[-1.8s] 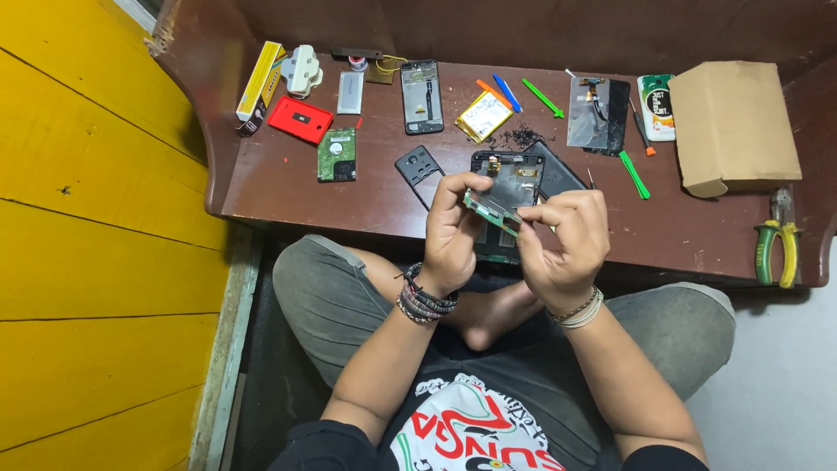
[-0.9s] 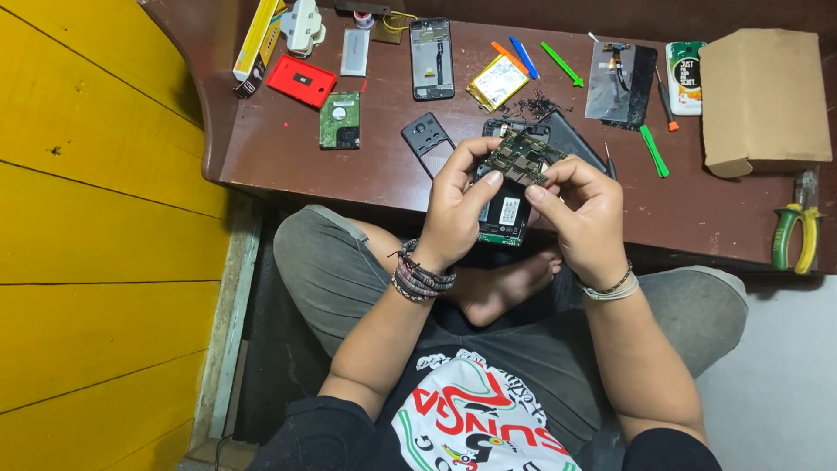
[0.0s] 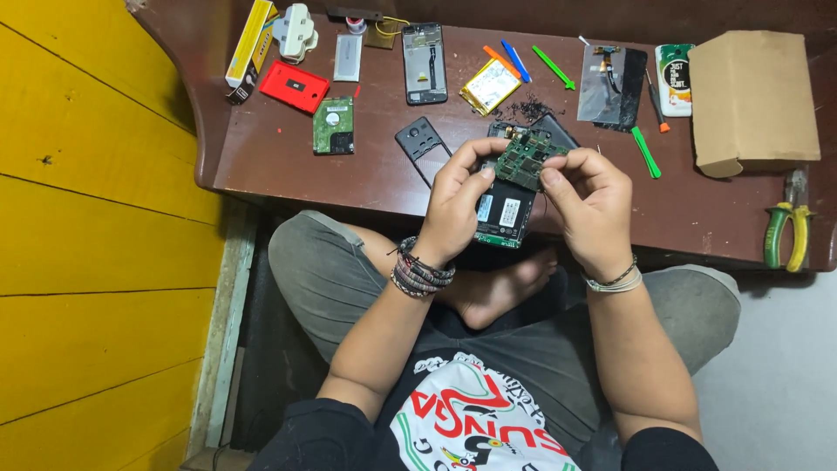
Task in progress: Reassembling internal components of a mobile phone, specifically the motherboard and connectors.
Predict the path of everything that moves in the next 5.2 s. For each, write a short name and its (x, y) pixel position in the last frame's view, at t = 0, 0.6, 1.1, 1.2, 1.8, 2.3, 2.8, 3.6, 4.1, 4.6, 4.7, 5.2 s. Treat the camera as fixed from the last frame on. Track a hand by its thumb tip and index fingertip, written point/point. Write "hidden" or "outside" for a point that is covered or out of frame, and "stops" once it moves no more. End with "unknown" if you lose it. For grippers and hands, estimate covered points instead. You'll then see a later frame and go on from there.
green phone motherboard: (527, 158) (521, 165) (511, 179) (508, 179) (535, 152) (539, 145) (516, 161) (512, 163) (506, 174) (506, 194) (507, 205) (495, 212)
left hand: (489, 169)/(508, 146) (478, 163)/(506, 143) (479, 161)/(503, 131) (477, 162)/(502, 132) (501, 183)/(495, 126) (505, 198)/(497, 149) (501, 200)/(492, 138) (496, 189)/(492, 139) (488, 183)/(487, 130) (482, 181)/(485, 135) (473, 178)/(484, 135) (477, 190)/(475, 126)
right hand: (545, 171)/(546, 165) (538, 169)/(543, 170) (522, 185)/(530, 179) (523, 185)/(528, 178) (543, 178)/(552, 169) (541, 169)/(550, 161) (532, 183)/(537, 169) (524, 183)/(535, 162) (518, 190)/(531, 180) (523, 195)/(522, 189) (523, 201)/(520, 195) (513, 205)/(508, 198)

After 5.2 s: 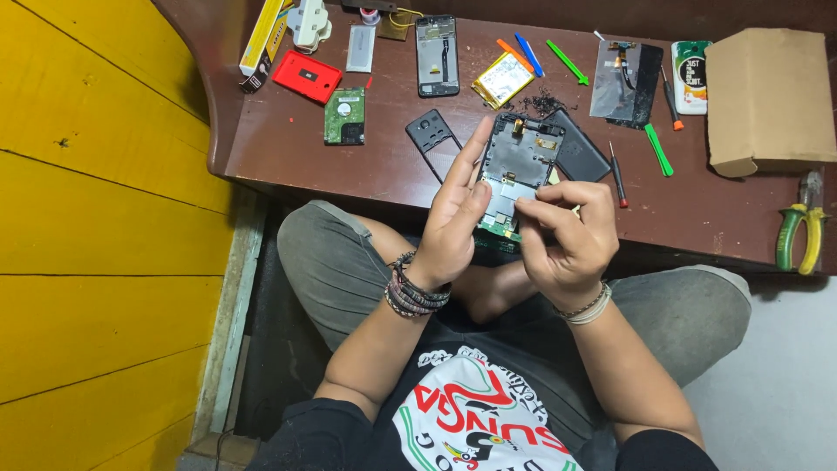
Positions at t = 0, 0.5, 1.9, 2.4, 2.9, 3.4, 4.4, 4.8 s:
green phone motherboard: (505, 209) (504, 210) (508, 217) (512, 216) (518, 216) (523, 215) (524, 213) (523, 207)
opened black phone chassis: (515, 183) (519, 186) (526, 187) (523, 189) (527, 187) (531, 187) stops
left hand: (487, 186)/(487, 121) (522, 243)/(509, 139) (517, 250)/(518, 146) (518, 243)/(512, 144) (527, 252)/(522, 150) (529, 245)/(518, 135) (544, 251)/(518, 142) (542, 241)/(516, 140)
right hand: (523, 203)/(518, 195) (534, 205)/(527, 200) (544, 210)/(522, 186) (528, 227)/(523, 186) (529, 223)/(522, 188) (542, 221)/(531, 187) (513, 202)/(518, 191) (514, 191)/(517, 188)

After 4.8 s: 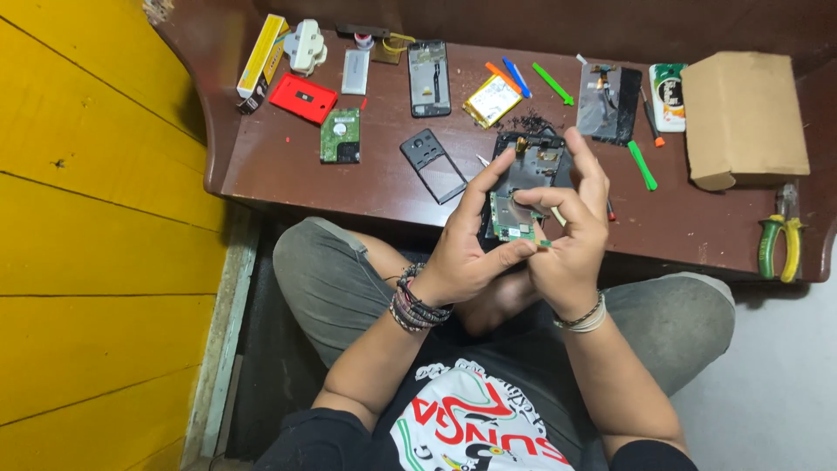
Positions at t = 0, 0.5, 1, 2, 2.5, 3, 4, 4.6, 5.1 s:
green phone motherboard: (517, 218) (524, 224) (529, 229) (528, 232) (526, 230) (523, 229) (521, 232) (504, 232) (511, 243)
opened black phone chassis: (524, 192) (530, 194) (530, 198) (532, 198) (531, 197) (529, 197) (521, 201) (512, 202) (519, 208)
left hand: (536, 251)/(508, 153) (543, 259)/(514, 153) (550, 270)/(528, 178) (544, 268)/(509, 214) (544, 265)/(510, 200) (542, 266)/(509, 202) (537, 255)/(507, 207) (516, 259)/(497, 208) (522, 276)/(501, 215)
right hand: (508, 203)/(511, 200) (505, 207)/(526, 196) (502, 215)/(526, 207) (504, 211)/(526, 208) (504, 211)/(524, 203) (502, 213)/(522, 206) (502, 211)/(517, 209) (515, 234)/(538, 198) (490, 229)/(512, 211)

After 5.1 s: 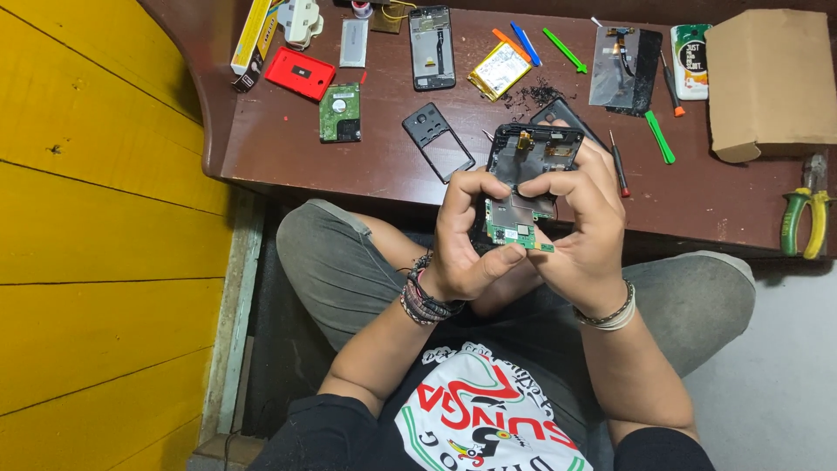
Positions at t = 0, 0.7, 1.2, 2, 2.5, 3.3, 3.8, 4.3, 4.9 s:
green phone motherboard: (517, 224) (524, 227) (526, 224) (523, 220) (532, 222) (493, 187) (509, 229) (520, 235) (520, 234)
opened black phone chassis: (524, 187) (533, 186) (536, 186) (536, 184) (541, 186) (501, 162) (522, 187) (527, 195) (532, 193)
left hand: (527, 258)/(506, 195) (536, 262)/(516, 196) (536, 258)/(522, 190) (531, 251)/(525, 183) (533, 256)/(512, 187) (491, 211)/(471, 151) (517, 269)/(487, 196) (533, 279)/(500, 204) (530, 274)/(503, 201)
right hand: (495, 209)/(517, 190) (509, 196)/(525, 194) (505, 204)/(527, 195) (525, 198)/(527, 195) (517, 198)/(538, 192) (551, 204)/(558, 184) (507, 230)/(525, 182) (518, 216)/(523, 199) (537, 217)/(521, 200)

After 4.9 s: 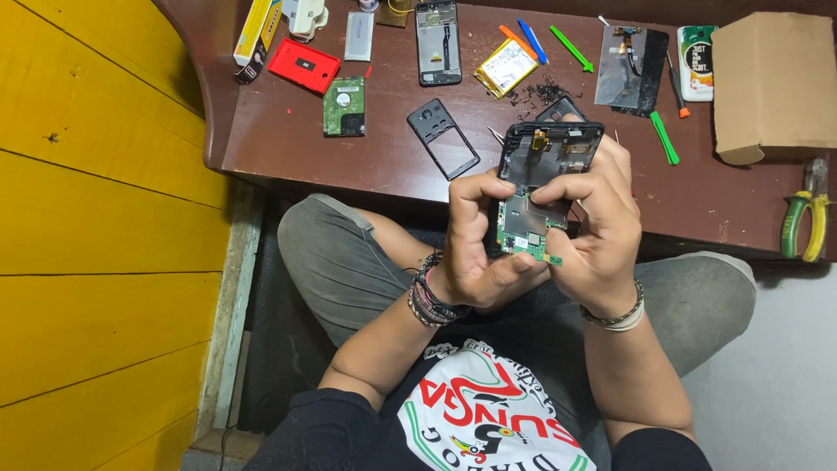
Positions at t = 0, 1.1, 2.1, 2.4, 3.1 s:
opened black phone chassis: (540, 187) (541, 191) (533, 199) stops
left hand: (538, 269)/(511, 195) (551, 268)/(515, 197) (545, 270)/(512, 209) (531, 274)/(503, 211) (531, 276)/(506, 211)
right hand: (544, 212)/(529, 195) (504, 220)/(531, 190) (501, 233)/(529, 208) (502, 219)/(532, 208) (506, 210)/(530, 212)

